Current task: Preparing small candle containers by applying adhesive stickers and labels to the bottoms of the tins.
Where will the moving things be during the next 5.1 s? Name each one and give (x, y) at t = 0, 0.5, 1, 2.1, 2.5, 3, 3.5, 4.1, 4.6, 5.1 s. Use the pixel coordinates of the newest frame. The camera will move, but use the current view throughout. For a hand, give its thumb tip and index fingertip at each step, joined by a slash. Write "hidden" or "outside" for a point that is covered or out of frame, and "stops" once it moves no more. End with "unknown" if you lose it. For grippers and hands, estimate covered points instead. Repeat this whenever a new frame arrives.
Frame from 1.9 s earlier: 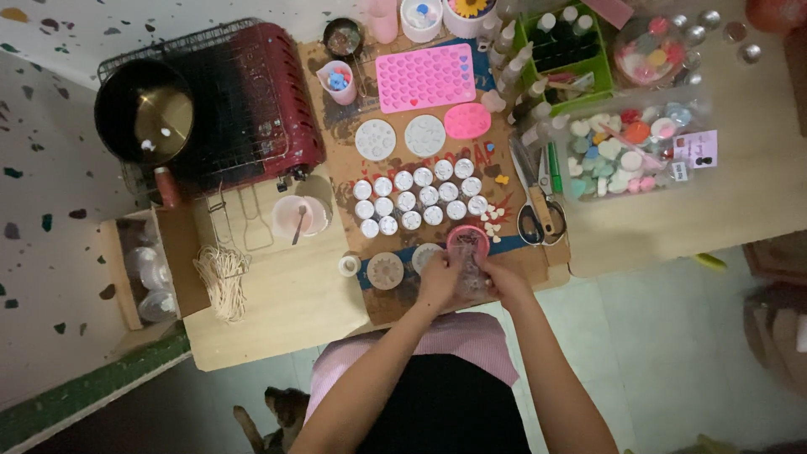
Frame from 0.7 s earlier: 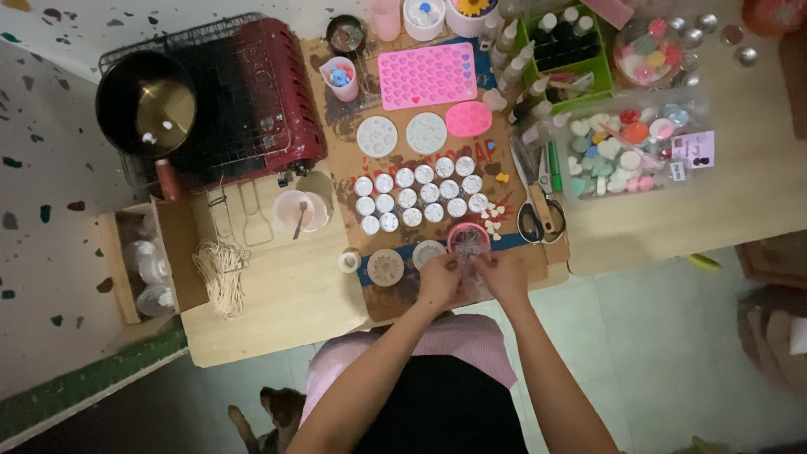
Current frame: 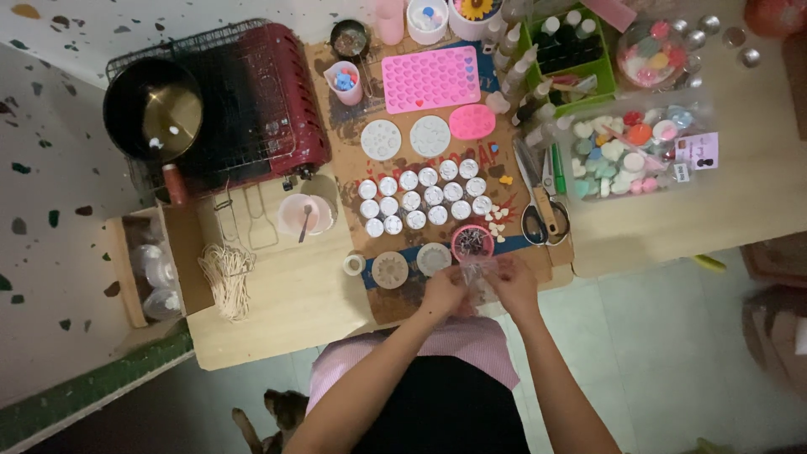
small clear plastic bag: (477, 280) (485, 278) (494, 273) (499, 223) (503, 184) (517, 41) outside hidden hidden hidden
left hand: (471, 287)/(467, 272) (481, 304)/(468, 260) (533, 297)/(497, 229) (477, 201)/(479, 196) (494, 171)/(499, 163) (485, 53)/(474, 24) (423, 82)/(430, 60) (390, 97)/(426, 78) (228, 215)/(261, 232) (307, 260)/(309, 250)
right hand: (485, 271)/(497, 260) (493, 275)/(507, 262) (497, 312)/(514, 267) (538, 218)/(538, 213) (518, 181)/(518, 167) outside outside (427, 120)/(407, 78) (425, 248)/(426, 246) (347, 280)/(347, 266)

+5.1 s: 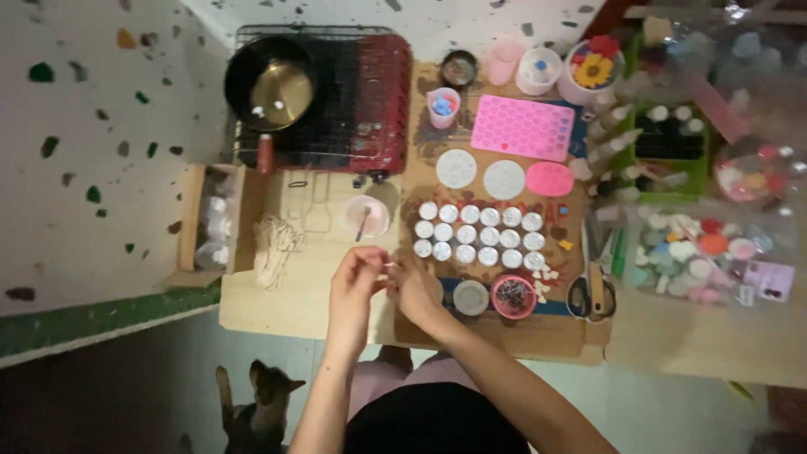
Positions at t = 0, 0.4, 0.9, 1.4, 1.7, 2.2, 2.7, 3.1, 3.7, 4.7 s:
white roll of adhesive stickers: (392, 272) (444, 306) (456, 325) (456, 329) (455, 332) (456, 333) (465, 330) (484, 339) (489, 340) (491, 340)
left hand: (381, 263)/(384, 255) (448, 329)/(459, 293) (468, 311)/(469, 308) (468, 303)/(464, 308) (469, 306)/(465, 311) (469, 309)/(466, 311) (473, 306)/(470, 305) (483, 312)/(488, 310) (488, 316)/(493, 313) (488, 315)/(496, 307)
right hand: (388, 289)/(392, 275) (446, 331)/(452, 302) (528, 308)/(529, 294) (523, 297)/(523, 291) (522, 300)/(526, 287) (519, 296)/(520, 290) (527, 348)/(522, 341) (500, 417)/(494, 413) (504, 418)/(501, 420) (525, 387)/(521, 387)

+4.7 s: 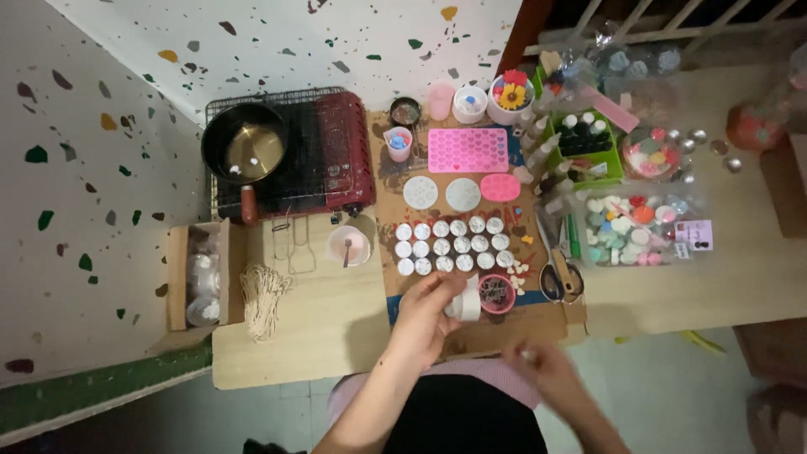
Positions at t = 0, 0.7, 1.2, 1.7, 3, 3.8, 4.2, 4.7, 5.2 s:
white roll of adhesive stickers: (465, 303) (473, 288) (461, 296) (458, 294) (462, 305) (450, 313) (435, 310) (409, 300) (397, 295)
short wick with metal tab: hidden (493, 276) (492, 273) (482, 266) (472, 285) (460, 288) (447, 284) (424, 271) (418, 247)
left hand: (458, 281)/(464, 275) (494, 307)/(485, 269) (478, 321)/(476, 275) (476, 318)/(472, 272) (467, 326)/(476, 295) (455, 334)/(461, 302) (440, 331)/(445, 295) (414, 316)/(417, 287) (401, 307)/(402, 283)
right hand: (511, 354)/(509, 356) (500, 277)/(495, 274) (502, 270)/(493, 272) (483, 273)/(483, 268) (484, 293)/(480, 285) (472, 298)/(470, 291) (460, 289)/(449, 287) (434, 282)/(424, 274) (432, 259)/(430, 255)

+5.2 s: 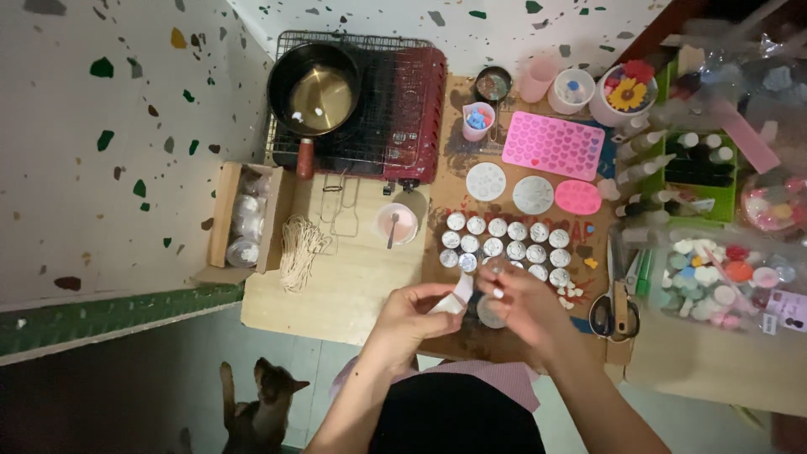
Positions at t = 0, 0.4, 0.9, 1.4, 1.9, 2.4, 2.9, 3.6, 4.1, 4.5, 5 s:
white roll of adhesive stickers: (450, 305) (427, 317) (432, 321) (433, 319) (430, 315) (429, 312) (440, 295) (494, 309) (497, 316) (503, 297) (509, 276)
short wick with metal tab: (492, 269) (467, 216) (455, 210) (454, 213) (454, 215) (456, 214) (464, 215) stops
short wick with metal tab: hidden hidden hidden hidden hidden hidden hidden hidden hidden (560, 309) (506, 325)
left hand: (452, 322)/(457, 292) (432, 334)/(436, 303) (436, 338)/(443, 309) (438, 336)/(443, 309) (438, 331)/(443, 304) (436, 327)/(441, 300) (446, 312)/(447, 283) (508, 301)/(503, 281) (511, 310)/(507, 290) (514, 300)/(506, 278) (504, 265)/(503, 248)
right hand: (497, 274)/(496, 270) (470, 222)/(470, 218) (458, 216)/(457, 214) (459, 218)/(457, 216) (459, 216)/(457, 214) (460, 217)/(457, 214) (529, 237)/(532, 234) (534, 315)/(536, 311) (533, 308)/(534, 305) (562, 309)/(557, 308) (500, 338)/(502, 323)

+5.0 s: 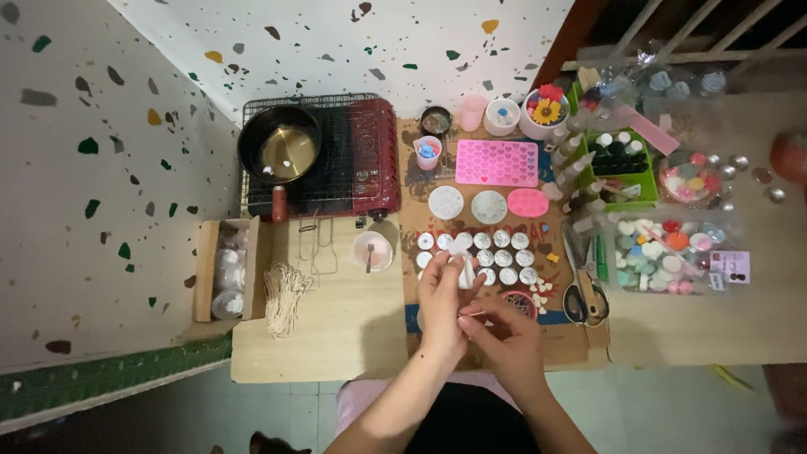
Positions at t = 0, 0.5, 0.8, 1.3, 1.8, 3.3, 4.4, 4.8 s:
white roll of adhesive stickers: (463, 271) (483, 295) (472, 311) (465, 312) (462, 306) (432, 304) (394, 289) (394, 288)
short wick with metal tab: (469, 314) (507, 288) (515, 285) (500, 287) (485, 283) (465, 289) (443, 240) (443, 238)
left hand: (456, 261)/(454, 250) (491, 308)/(476, 252) (475, 332)/(473, 260) (463, 332)/(461, 261) (464, 327)/(455, 260) (432, 321)/(433, 263) (395, 299)/(386, 262) (397, 301)/(388, 259)
right hand: (466, 327)/(465, 314) (512, 298)/(510, 294) (526, 290)/(522, 283) (511, 293)/(508, 287) (489, 289)/(492, 283) (476, 287)/(465, 282) (446, 243)/(444, 241) (446, 242)/(444, 238)

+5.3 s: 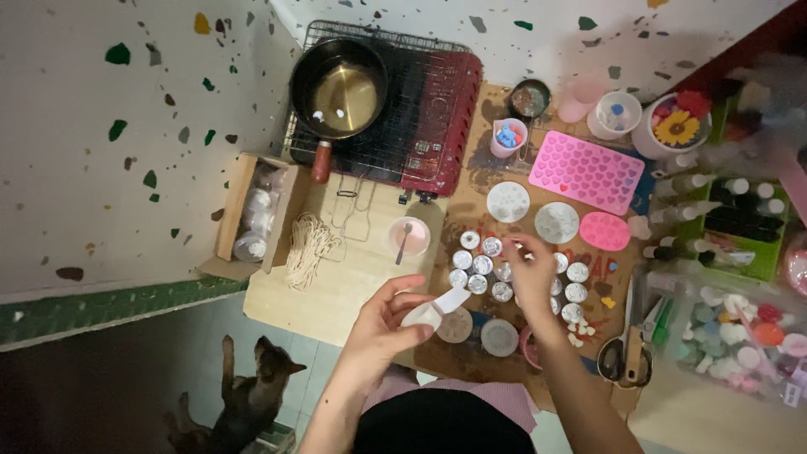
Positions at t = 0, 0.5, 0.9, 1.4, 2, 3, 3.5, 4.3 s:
white roll of adhesive stickers: (422, 319) (430, 340) (432, 366) (440, 403) (407, 348) (396, 312) (413, 317) (465, 342)
short wick with metal tab: (508, 246) (443, 339) (436, 370) (477, 368) (505, 252) (489, 235) (499, 251) (499, 251)
left hand: (426, 339)/(423, 280) (442, 370)/(428, 286) (443, 400)/(425, 300) (443, 440)/(450, 324) (415, 374)/(428, 320) (410, 298)/(414, 299) (411, 327)/(422, 287) (465, 354)/(465, 311)
right hand: (507, 247)/(506, 241) (469, 330)/(469, 318) (466, 344)/(466, 332) (495, 333)/(484, 335) (513, 251)/(510, 245) (490, 243)/(490, 238) (551, 284)/(555, 282) (550, 346)/(549, 337)

